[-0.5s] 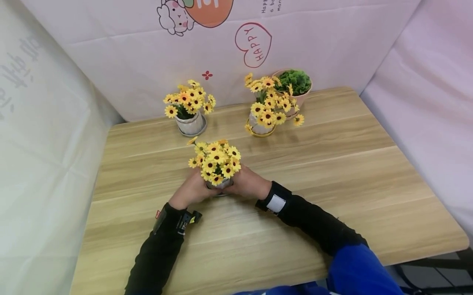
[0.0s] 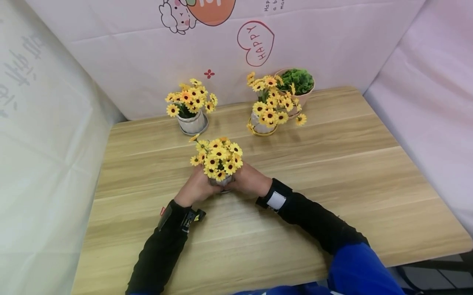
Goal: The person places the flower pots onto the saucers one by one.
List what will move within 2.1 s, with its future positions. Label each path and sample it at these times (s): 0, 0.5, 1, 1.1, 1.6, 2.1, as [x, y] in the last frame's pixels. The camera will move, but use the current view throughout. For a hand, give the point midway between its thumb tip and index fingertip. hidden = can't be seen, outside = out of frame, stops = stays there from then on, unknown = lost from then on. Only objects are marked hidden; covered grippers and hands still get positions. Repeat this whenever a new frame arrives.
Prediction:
pot of yellow daisies with gray saucer: [220, 164] [222, 154] [227, 144] [228, 142] [230, 133] hidden
left hand: [228, 176] [231, 166] [235, 156] [235, 154] [237, 144] unknown
right hand: [225, 176] [229, 165] [235, 156] [236, 155] [240, 147] unknown

